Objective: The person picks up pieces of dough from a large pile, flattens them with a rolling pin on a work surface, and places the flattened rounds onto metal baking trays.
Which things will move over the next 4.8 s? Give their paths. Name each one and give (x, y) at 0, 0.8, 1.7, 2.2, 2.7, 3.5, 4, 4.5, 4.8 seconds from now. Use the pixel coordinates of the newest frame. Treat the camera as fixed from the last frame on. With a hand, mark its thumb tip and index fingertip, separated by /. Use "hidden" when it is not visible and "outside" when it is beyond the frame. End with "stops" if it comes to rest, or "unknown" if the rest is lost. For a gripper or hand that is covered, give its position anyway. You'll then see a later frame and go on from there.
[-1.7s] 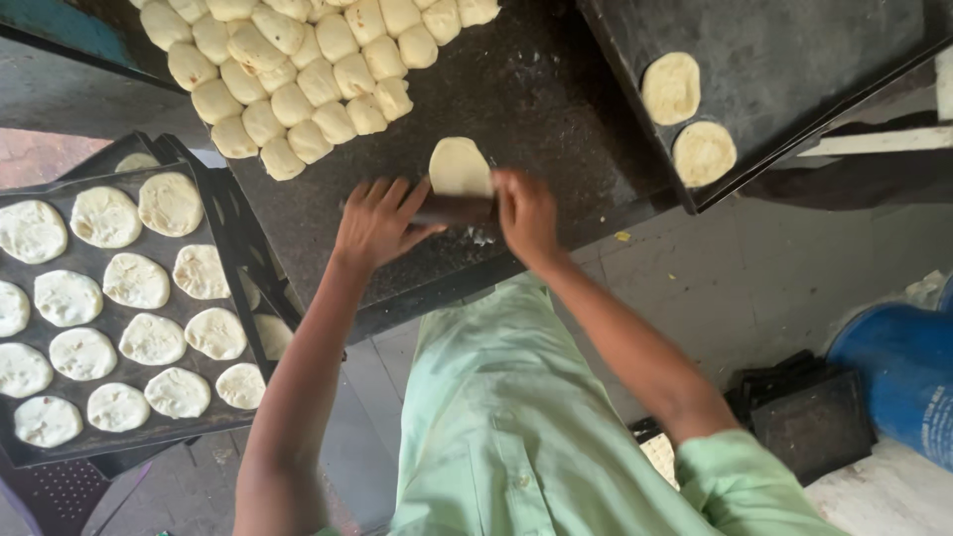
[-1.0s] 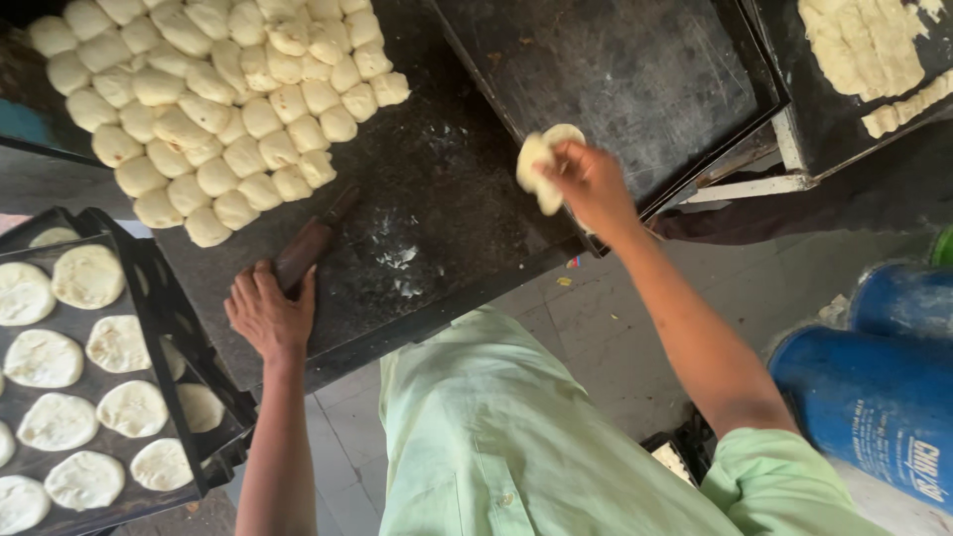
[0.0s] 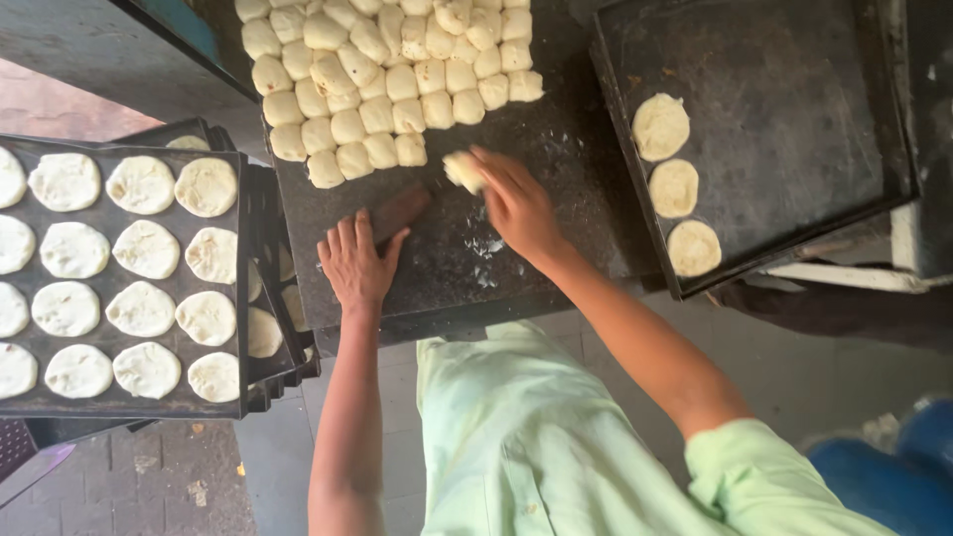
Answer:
dark wooden rolling pin: (399, 211) (403, 206) (389, 229) (380, 227) (380, 222) (388, 235) (399, 222) (471, 253) (466, 246)
piece of pale dough: (463, 171) (482, 230) (461, 229) (587, 199) (630, 63) stops
piece of pale dough: (411, 149) (411, 149) (411, 149) (411, 149) (411, 149) (478, 247) stops
left hand: (406, 233)/(365, 211) (401, 229)/(368, 202) (400, 254)/(364, 239) (385, 244)/(347, 235) (389, 239)/(349, 234) (389, 260)/(349, 239) (398, 250)/(362, 227) (460, 261)/(435, 229) (459, 255)/(437, 212)
right hand: (490, 192)/(476, 170) (442, 278)/(468, 220) (463, 215)/(475, 189) (598, 175)/(593, 171) (666, 78)/(647, 63) (481, 263)/(483, 230) (462, 273)/(484, 220) (509, 207)/(508, 198) (509, 213)/(509, 198)

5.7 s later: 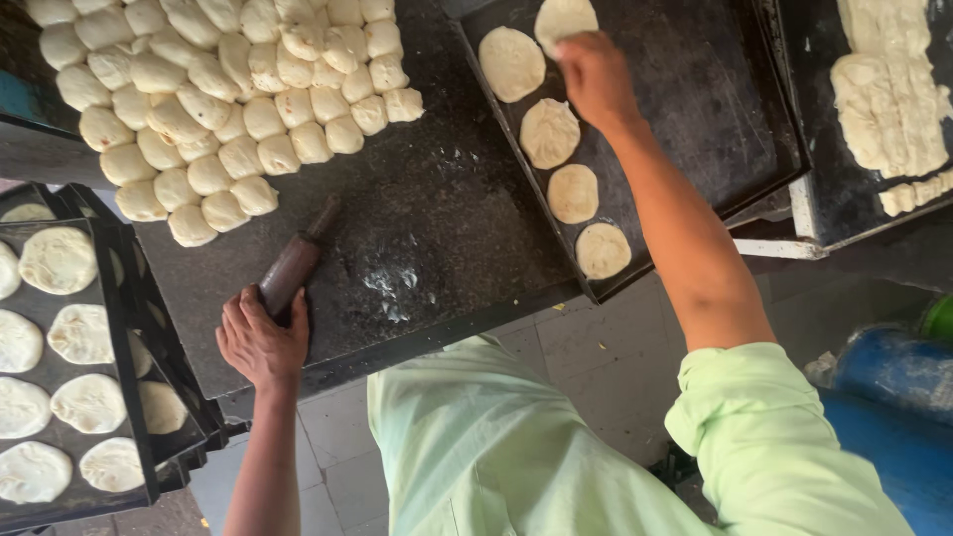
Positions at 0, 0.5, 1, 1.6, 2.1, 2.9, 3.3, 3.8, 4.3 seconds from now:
dark wooden rolling pin: (290, 272) (280, 279) (279, 265) (293, 266) (343, 261) (261, 280) (260, 280) (257, 285) (261, 264)
piece of pale dough: (566, 24) (547, 36) stops
piece of pale dough: (404, 104) (392, 111) (382, 229) (372, 280) (359, 292) (513, 222) (594, 89) stops
piece of pale dough: (371, 115) (371, 115) (371, 115) (371, 115) (371, 115) (371, 115) (371, 115) (352, 116) (365, 196)
left hand: (299, 293)/(253, 289) (288, 300)/(241, 292) (289, 295)/(242, 285) (299, 293)/(256, 276) (330, 277)/(293, 239) (270, 298)/(222, 300) (274, 298)/(224, 299) (266, 304)/(217, 302) (271, 292)/(221, 283)
right hand: (588, 25)/(581, 35) (400, 130)/(387, 110) (390, 246)/(379, 218) (342, 336)/(353, 285) (378, 210)/(376, 200) (516, 196)/(512, 192) (644, 97)/(631, 101) (355, 144)/(333, 125) (348, 230)/(333, 211)

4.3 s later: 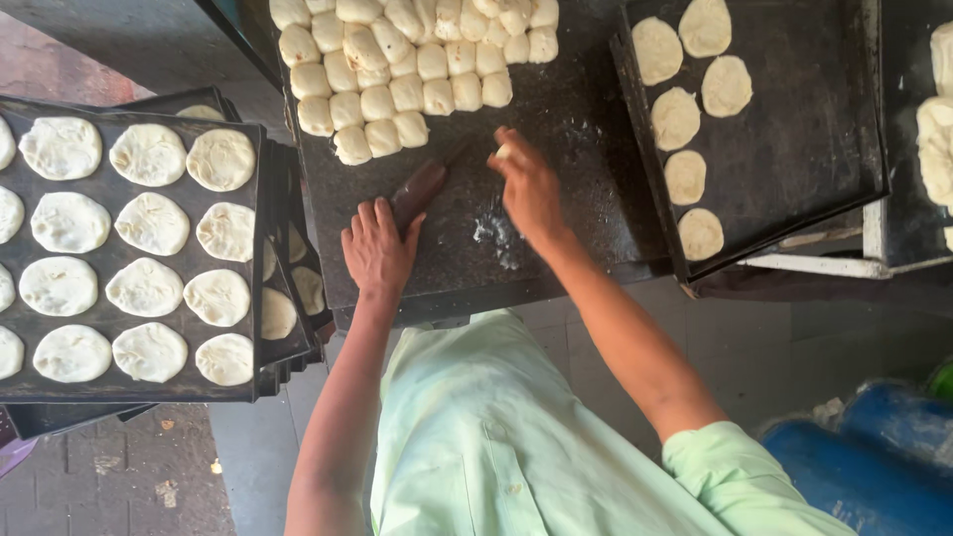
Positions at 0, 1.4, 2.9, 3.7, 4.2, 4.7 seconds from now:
dark wooden rolling pin: (417, 191) (410, 206) (401, 213) (410, 215) (428, 216) (419, 212)
piece of pale dough: (503, 152) (478, 236) (745, 162) (742, 155) stops
left hand: (419, 218)/(379, 201) (408, 230)/(374, 210) (408, 231)/(368, 217) (416, 236)/(377, 216) (428, 237)/(389, 214) (416, 234)/(382, 204)
right hand: (498, 176)/(492, 155) (481, 232)/(486, 222) (732, 173)/(733, 164) unknown

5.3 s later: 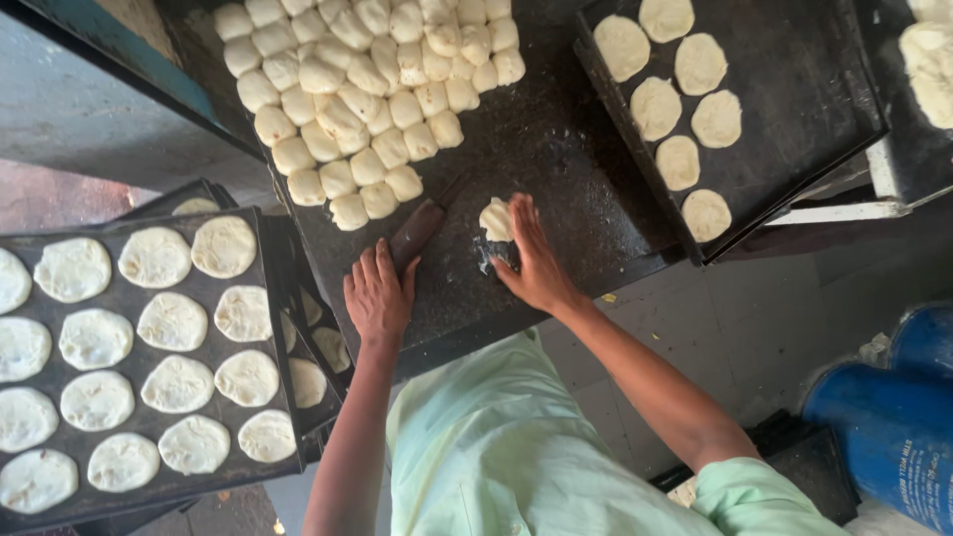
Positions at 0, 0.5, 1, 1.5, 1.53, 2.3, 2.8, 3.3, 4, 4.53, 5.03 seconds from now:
dark wooden rolling pin: (415, 234) (420, 235) (481, 221) (423, 217) (425, 225) (421, 243) (428, 237) (423, 224) (485, 252) (426, 251) (432, 245)
piece of pale dough: (497, 220) (499, 242) (496, 242) (481, 237) (480, 244) (750, 168) (757, 188) stops
piece of pale dough: (508, 67) (508, 67) (508, 67) (508, 67) (508, 67) (508, 67) (523, 77) (492, 182) (489, 239) (497, 240) (752, 50)
left hand: (415, 259)/(378, 236) (425, 264)/(389, 242) (479, 238)/(442, 206) (433, 241)/(396, 236) (432, 243)/(396, 238) (430, 260)/(397, 256) (431, 259)/(394, 245) (426, 251)/(388, 236) (477, 264)/(445, 233) (435, 268)/(402, 257) (441, 257)/(409, 250)
right hand: (498, 251)/(497, 207) (488, 296)/(492, 238) (513, 171)/(510, 161) (483, 233)/(483, 218) (481, 241)/(479, 230) (738, 176)/(738, 164) (540, 100)/(527, 77) (496, 193)/(484, 185) (518, 215)/(514, 200) (500, 231)/(509, 204) (752, 46)/(753, 55)

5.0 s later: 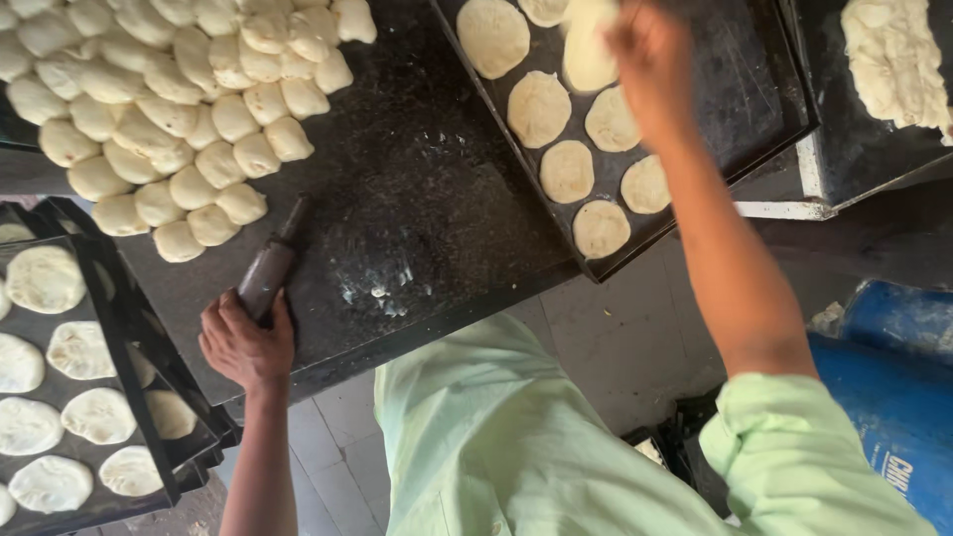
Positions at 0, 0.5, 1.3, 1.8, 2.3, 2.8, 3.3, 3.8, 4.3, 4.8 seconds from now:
dark wooden rolling pin: (264, 280) (261, 279) (243, 285) (259, 277) (326, 277) (265, 301) (249, 295) (254, 291) (248, 289) (243, 322)
piece of pale dough: (590, 45) outside stops
piece of pale dough: hidden hidden (330, 209) (351, 305) (335, 310) (390, 318) (660, 10) (623, 76) stops
piece of pale dough: hidden hidden hidden hidden hidden hidden hidden (349, 33) (349, 234) (337, 294)
left hand: (279, 292)/(231, 290) (272, 299)/(224, 292) (253, 316)/(199, 302) (270, 305)/(218, 286) (305, 286)/(245, 239) (279, 319)/(229, 319) (272, 295)/(221, 313) (271, 304)/(217, 308) (258, 316)/(205, 308) (259, 324)/(212, 316)
right hand: (602, 34)/(608, 44) (466, 40)/(469, 30) (341, 206)/(327, 194) (321, 356)/(333, 295) (348, 215)/(344, 200) (382, 290)/(384, 281) (724, 0)/outside (365, 30)/outside (364, 239)/(339, 215) (318, 360)/(332, 285)

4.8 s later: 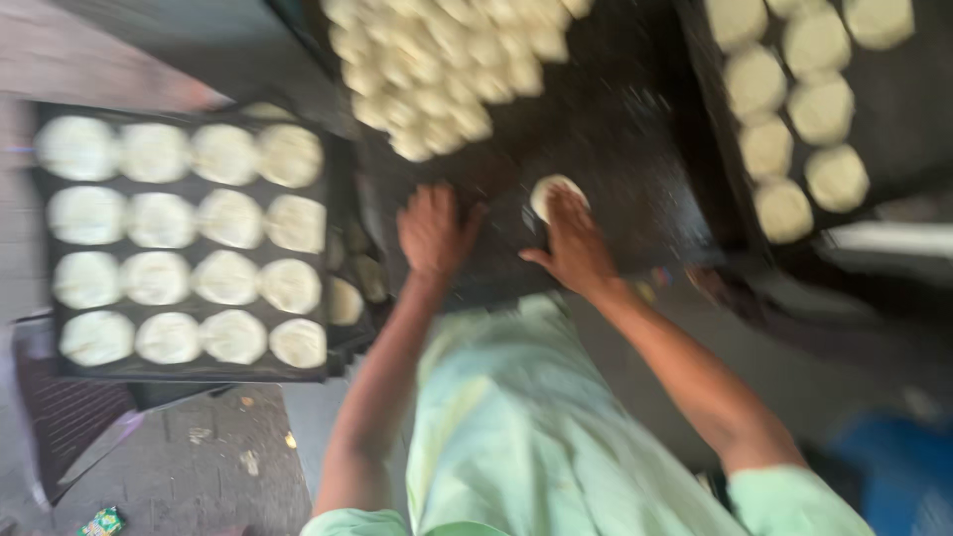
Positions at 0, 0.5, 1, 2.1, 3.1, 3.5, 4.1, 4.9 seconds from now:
dark wooden rolling pin: (469, 205) (555, 206) (489, 196) (503, 208) (500, 174) (552, 189) (496, 177) (474, 180)
piece of pale dough: (557, 198) (558, 217) (575, 215) (918, 73) hidden hidden hidden hidden
piece of pale dough: (471, 124) (471, 124) (471, 124) (466, 118) (561, 200) (573, 215) (575, 210) (952, 156)
left hand: (481, 211)/(447, 194) (551, 224)/(523, 179) (494, 218)/(468, 194) (503, 227)/(477, 192) (483, 204)/(464, 165) (536, 209)/(506, 182) (506, 202)/(474, 183) (486, 207)/(448, 200)
right hand: (521, 253)/(553, 190) (604, 162)/(603, 159) (571, 203)/(582, 185) (501, 141)/(490, 120) (556, 237)/(571, 179) (602, 180)/(596, 170) (570, 192)/(583, 174) outside

